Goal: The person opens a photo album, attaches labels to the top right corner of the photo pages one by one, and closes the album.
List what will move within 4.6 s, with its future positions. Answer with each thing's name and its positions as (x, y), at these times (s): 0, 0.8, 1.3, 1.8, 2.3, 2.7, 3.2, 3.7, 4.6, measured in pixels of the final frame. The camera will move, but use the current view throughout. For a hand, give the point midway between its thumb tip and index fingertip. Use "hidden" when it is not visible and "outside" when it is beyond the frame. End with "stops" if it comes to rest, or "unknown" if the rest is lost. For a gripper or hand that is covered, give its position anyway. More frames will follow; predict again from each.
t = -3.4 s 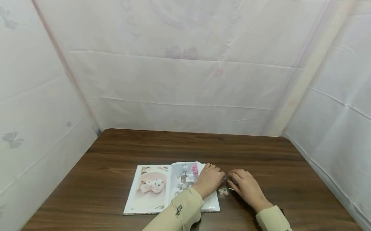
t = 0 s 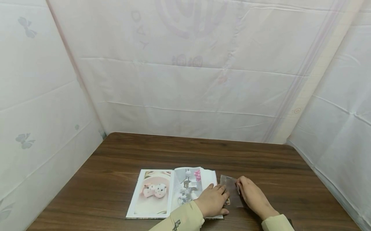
small pale square label sticker: (238, 190) (236, 192) (235, 193) (234, 194) (236, 190) (237, 190) (236, 190) (236, 188) (235, 183)
left hand: (225, 205) (225, 205) (224, 205) (224, 205) (226, 205) (232, 209) (231, 211) stops

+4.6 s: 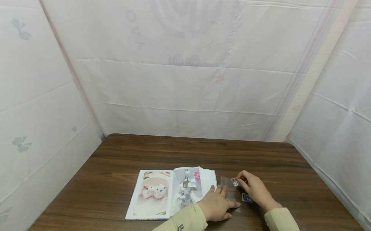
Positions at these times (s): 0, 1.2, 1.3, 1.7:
left hand: (232, 213) (220, 206) (216, 203) (197, 188)

